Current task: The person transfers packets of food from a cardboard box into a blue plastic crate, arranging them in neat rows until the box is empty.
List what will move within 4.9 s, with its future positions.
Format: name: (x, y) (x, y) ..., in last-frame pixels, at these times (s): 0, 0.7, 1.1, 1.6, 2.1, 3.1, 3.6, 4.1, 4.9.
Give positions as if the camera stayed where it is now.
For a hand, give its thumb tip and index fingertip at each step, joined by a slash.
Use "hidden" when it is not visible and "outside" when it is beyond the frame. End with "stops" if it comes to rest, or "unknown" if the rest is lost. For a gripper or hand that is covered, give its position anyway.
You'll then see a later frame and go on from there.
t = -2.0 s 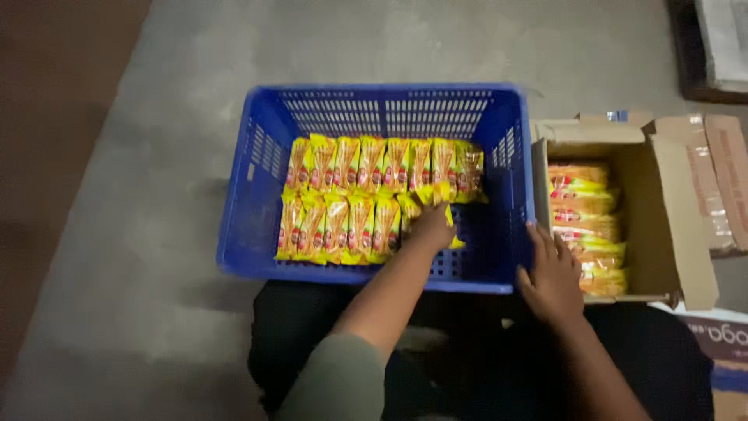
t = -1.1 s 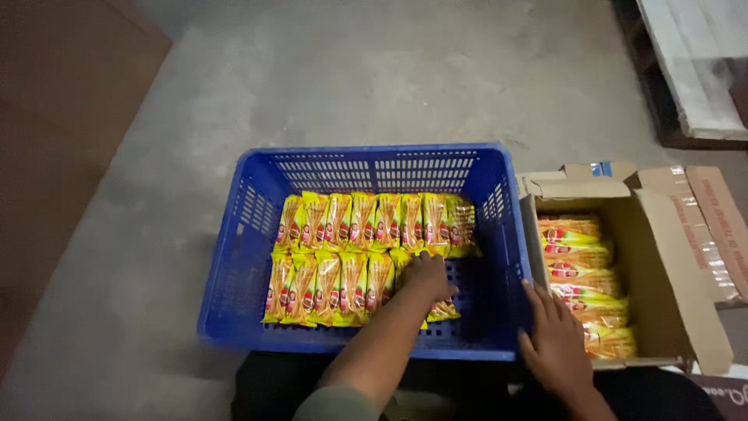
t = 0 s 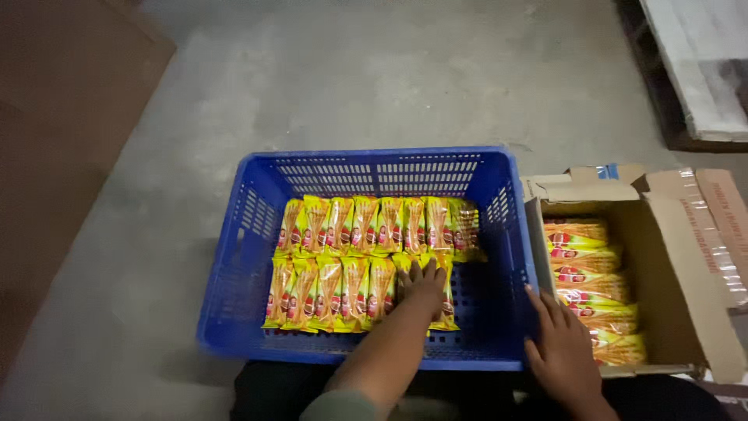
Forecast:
yellow snack packet: (616, 349) (616, 349) (616, 349) (616, 349) (616, 349) (612, 348) (637, 341) (489, 391) (438, 285)
left hand: (433, 318)/(445, 267) (421, 283)/(425, 248) (456, 319)/(446, 325) (452, 341)/(451, 347) (451, 327)/(448, 337) (449, 322)/(442, 335) (450, 331)/(447, 342) outside/(494, 382) (440, 291)/(434, 292)
right hand: (526, 343)/(529, 289) (527, 343)/(530, 288) (527, 342)/(531, 288) (559, 338)/(558, 301) (622, 361)/(613, 350) (623, 359)/(629, 351) (681, 362)/(674, 359) (521, 396)/(513, 370) (519, 328)/(535, 289)

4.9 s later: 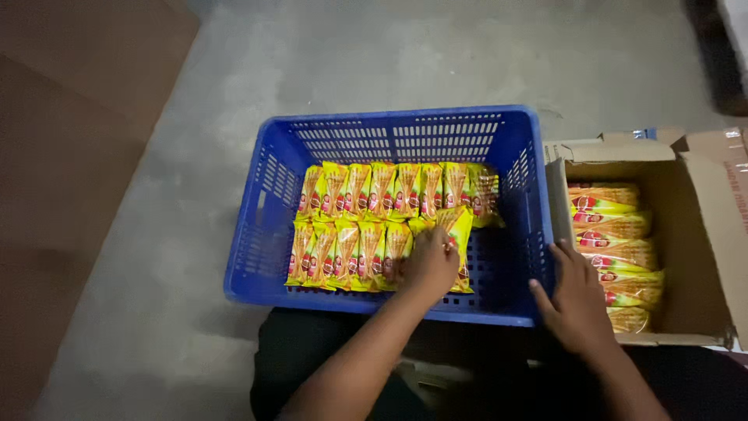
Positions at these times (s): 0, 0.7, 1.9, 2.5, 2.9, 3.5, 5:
yellow snack packet: (451, 240) (482, 249) (478, 256) stops
yellow snack packet: (623, 288) (623, 288) (623, 288) (623, 288) (623, 288) (623, 288) (594, 275)
left hand: (453, 246)/(447, 248) (498, 294)/(476, 255) (459, 300)/(465, 245) (492, 268)/(478, 229) (487, 270)/(479, 230) (486, 297)/(486, 297) (484, 296)/(481, 300)
right hand: (533, 284)/(552, 246) (534, 279)/(544, 241) (564, 255)/(574, 234) (564, 256)/(574, 236) (564, 257)/(573, 236) (563, 252)/(572, 229) (628, 289)/(627, 277)

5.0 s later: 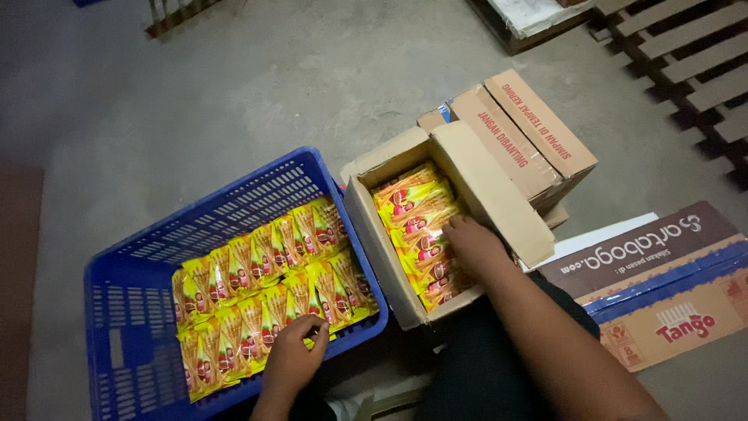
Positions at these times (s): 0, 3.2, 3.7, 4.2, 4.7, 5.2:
yellow snack packet: (430, 249) (164, 300) (168, 300) stops
left hand: (325, 328)/(327, 332) (182, 298)/(157, 286) (189, 297)/(163, 281) (188, 310)/(195, 300) (266, 350)/(272, 340) (269, 336)/(277, 346)

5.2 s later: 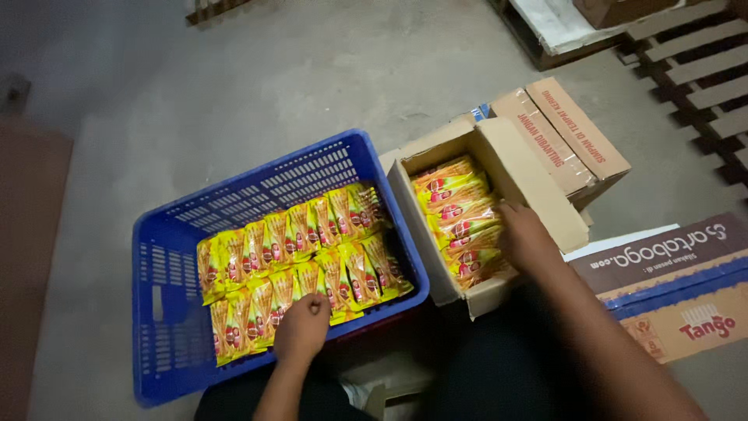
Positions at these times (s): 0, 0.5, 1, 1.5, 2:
yellow snack packet: (465, 220) (457, 216) (460, 217) (447, 244) (363, 346)
left hand: (325, 300)/(329, 312) (327, 295)/(330, 312) (326, 295)/(331, 312) (326, 305)/(332, 305) (348, 371)/(341, 351)
right hand: (507, 236)/(492, 209) (491, 230)/(477, 210) (487, 227)/(489, 218) (493, 276)/(486, 248) (411, 348)/(385, 322)

